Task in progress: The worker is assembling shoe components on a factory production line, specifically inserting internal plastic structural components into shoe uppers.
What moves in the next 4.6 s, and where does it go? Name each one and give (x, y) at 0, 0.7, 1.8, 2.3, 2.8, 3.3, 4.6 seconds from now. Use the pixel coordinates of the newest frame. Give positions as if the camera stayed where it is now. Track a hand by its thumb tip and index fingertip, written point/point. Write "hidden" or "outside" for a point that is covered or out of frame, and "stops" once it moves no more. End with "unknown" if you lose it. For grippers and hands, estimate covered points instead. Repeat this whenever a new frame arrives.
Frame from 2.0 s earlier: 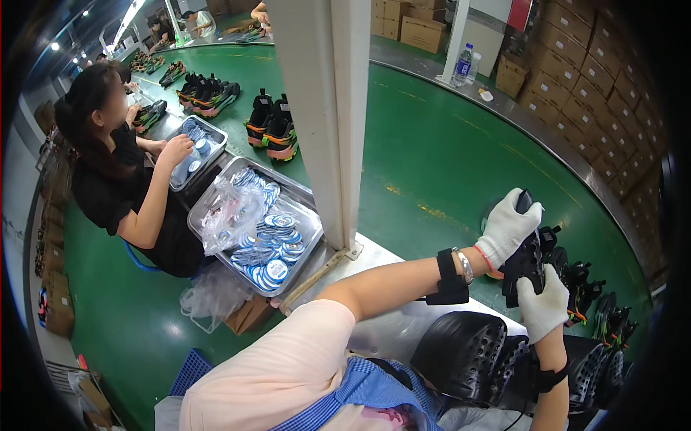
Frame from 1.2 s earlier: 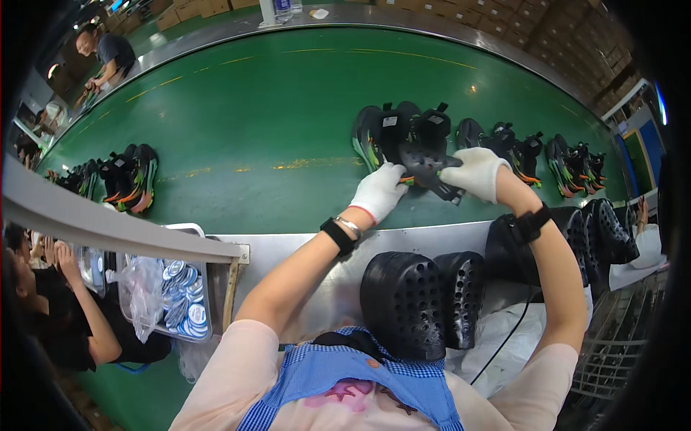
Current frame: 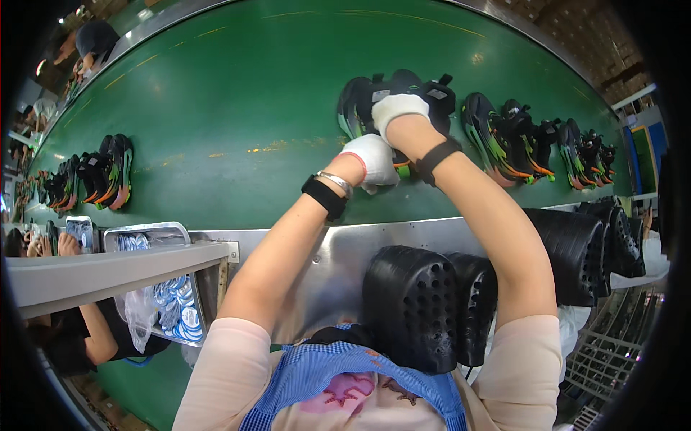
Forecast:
black sneaker with orange and green trim: (363, 113) (375, 127) (336, 128) (249, 147) stops
black sneaker with orange and green trim: (434, 108) (434, 108) (434, 108) (434, 108) (434, 108) hidden (373, 127)
black perforated plastic shoe insert: (480, 307) (480, 307) (490, 303) (492, 299) (497, 316) (490, 213) (409, 150)
left hand: (396, 180)/(385, 174) (393, 171)/(374, 164) (348, 165)/(344, 128) (433, 208)/(434, 178) (415, 219)/(430, 191) (487, 197)/(517, 179) (404, 181)/(393, 172)
right hand: (388, 125)/(385, 122) (505, 301)/(510, 284) (471, 342)/(492, 321) (477, 337)/(496, 303) (477, 359)/(501, 311) (498, 314)/(532, 241) (425, 145)/(447, 161)

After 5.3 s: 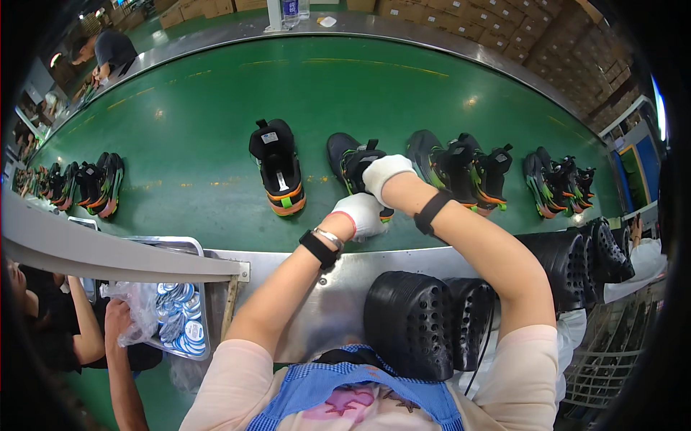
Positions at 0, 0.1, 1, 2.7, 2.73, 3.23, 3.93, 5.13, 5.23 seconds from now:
black sneaker with orange and green trim: (354, 164) (352, 162) (352, 169) (267, 175) stops
black sneaker with orange and green trim: (443, 167) (443, 167) (443, 167) (443, 167) (443, 167) (443, 167) (399, 166) (380, 169) (377, 169)
black perforated plastic shoe insert: (429, 326) (429, 326) (428, 311) (432, 259) (432, 255) (473, 205) (426, 180) (391, 173) (389, 172)
left hand: (390, 223)/(373, 225) (389, 222)/(372, 226) (374, 216)/(360, 212) (433, 229)/(437, 191) (434, 223)/(435, 187) (456, 152)/(456, 154) (421, 222)/(419, 215) (405, 232)/(402, 224) (404, 231)/(400, 223)
right hand: (375, 193)/(379, 187) (379, 186)/(376, 183) (415, 354)/(435, 327) (442, 327)/(468, 259) (443, 322)/(470, 257) (494, 243)/(502, 226) (446, 195)/(455, 194) (396, 185)/(404, 180) (395, 182)/(404, 179)

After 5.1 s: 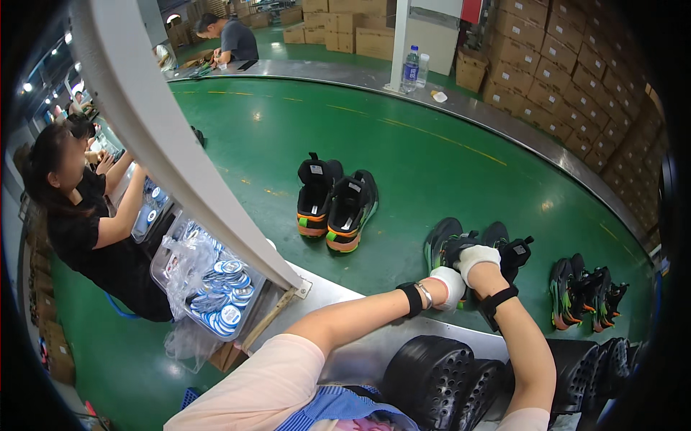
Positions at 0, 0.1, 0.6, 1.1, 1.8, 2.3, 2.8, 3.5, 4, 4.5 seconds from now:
black sneaker with orange and green trim: (445, 248) (443, 246) (444, 246) (450, 248) (433, 250) (430, 252) (419, 256) (404, 254) (392, 241) (375, 242)
left hand: (448, 306)/(448, 300) (448, 305)/(447, 298) (445, 304)/(440, 298) (449, 298)/(442, 290) (431, 296)/(423, 290) (411, 289)/(408, 291) (432, 268)/(432, 260) (409, 267)/(406, 263) (389, 252)/(384, 249) (443, 296)/(445, 286)
right hand: (455, 264)/(463, 263) (455, 262)/(464, 262) (446, 261)/(455, 257) (464, 272)/(475, 272) (462, 421)/(477, 396) (465, 423)/(490, 397) (468, 428)/(489, 400) outside/(484, 412) outside/(474, 415) (458, 430)/(481, 408)

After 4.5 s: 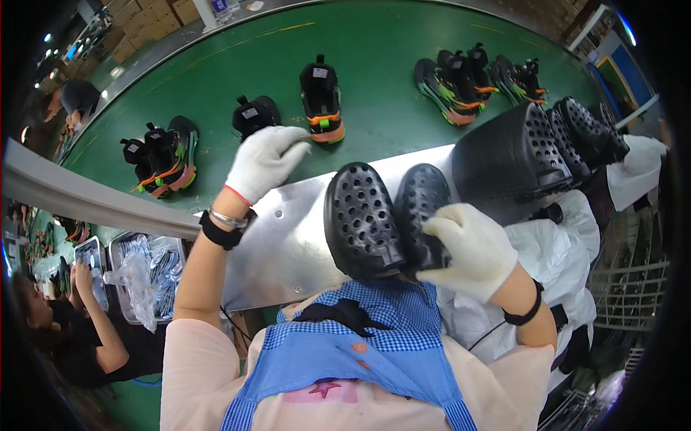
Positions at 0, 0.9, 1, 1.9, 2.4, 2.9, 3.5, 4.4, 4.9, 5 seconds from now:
black sneaker with orange and green trim: (322, 101) (322, 101) (322, 101) (294, 105) (283, 110) (283, 108) (302, 123) stops
black perforated plastic shoe insert: (423, 213) (317, 125) (316, 125) (318, 117) hidden hidden hidden hidden hidden hidden
black perforated plastic shoe insert: (363, 218) (363, 218) (363, 218) (363, 218) (363, 218) (363, 218) (307, 233) (331, 215) (432, 204) (408, 205)
left hand: (304, 145)/(304, 136) (311, 112)/(314, 104) (311, 114)/(313, 106) (325, 148)/(318, 142) (324, 158)/(318, 159) (326, 147)/(314, 147) (287, 225)/(286, 211) (318, 194)/(360, 205) (312, 216)/(324, 213) (300, 208)/(312, 209)
right hand: (429, 268)/(432, 229) (334, 146)/(366, 132) (333, 149)/(365, 134) (320, 108)/(344, 107) (302, 124)/(310, 115) (296, 105)/(302, 99) (477, 194)/(475, 186) (435, 208)/(444, 144) (453, 141)/(426, 129) (408, 149)/(391, 150)

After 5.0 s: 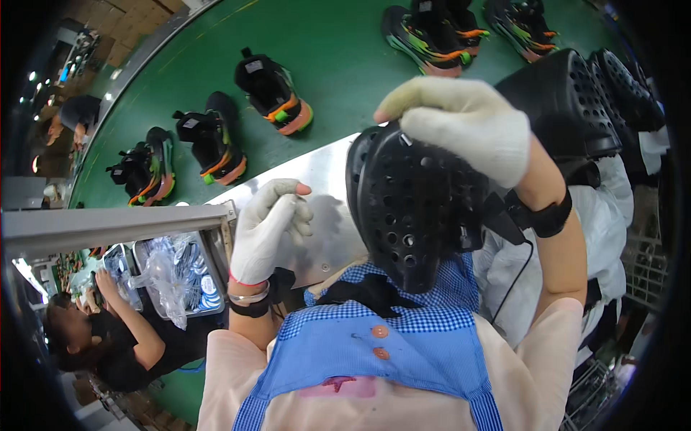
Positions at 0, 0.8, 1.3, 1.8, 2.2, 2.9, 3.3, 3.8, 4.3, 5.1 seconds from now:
black sneaker with orange and green trim: (213, 140) (227, 107) (208, 100) (151, 151) stops
black perforated plastic shoe insert: (405, 205) (349, 219) stops
left hand: (291, 196)/(307, 193) (255, 123)/(246, 134) (229, 99)/(219, 102) (264, 130)/(261, 115) (281, 166)/(281, 147) (313, 204)/(308, 180) (301, 233)/(297, 216) (291, 267)/(287, 238) (286, 271)/(283, 245) (279, 259)/(275, 232)
right hand: (405, 119)/(387, 119) (504, 161)/(498, 132) (496, 226)/(503, 192) (519, 240)/(524, 230) (580, 313)/(580, 319) (529, 254)/(537, 238) (449, 188)/(454, 173) (467, 180)/(467, 178) (460, 194)/(459, 190) (457, 182)/(457, 181)

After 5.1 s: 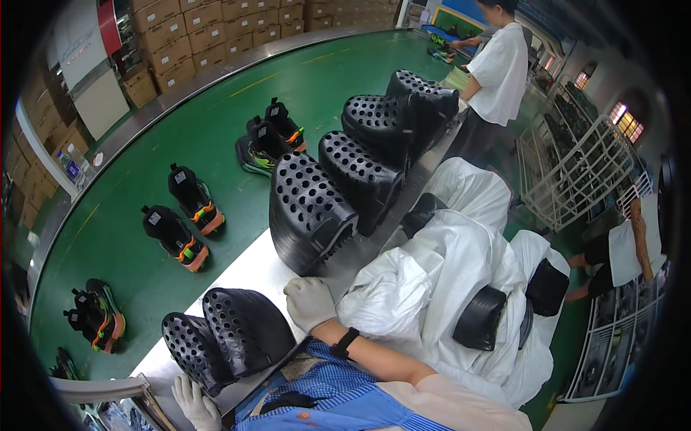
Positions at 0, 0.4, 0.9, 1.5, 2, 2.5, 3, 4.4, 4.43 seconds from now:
left hand: (204, 401)/(191, 382) (206, 394)/(196, 380) (204, 393)/(195, 379) (205, 393)/(197, 379) (204, 391)/(197, 375) (205, 395)/(196, 377) (207, 392)/(198, 374) stops
right hand: (290, 296)/(291, 295) (291, 295)/(290, 292) (291, 294)/(290, 292) (292, 293)/(290, 292) (293, 293)/(292, 292) (294, 291)/(292, 291) (295, 288)/(294, 287) (301, 284)/(300, 283) (301, 284)/(300, 282)

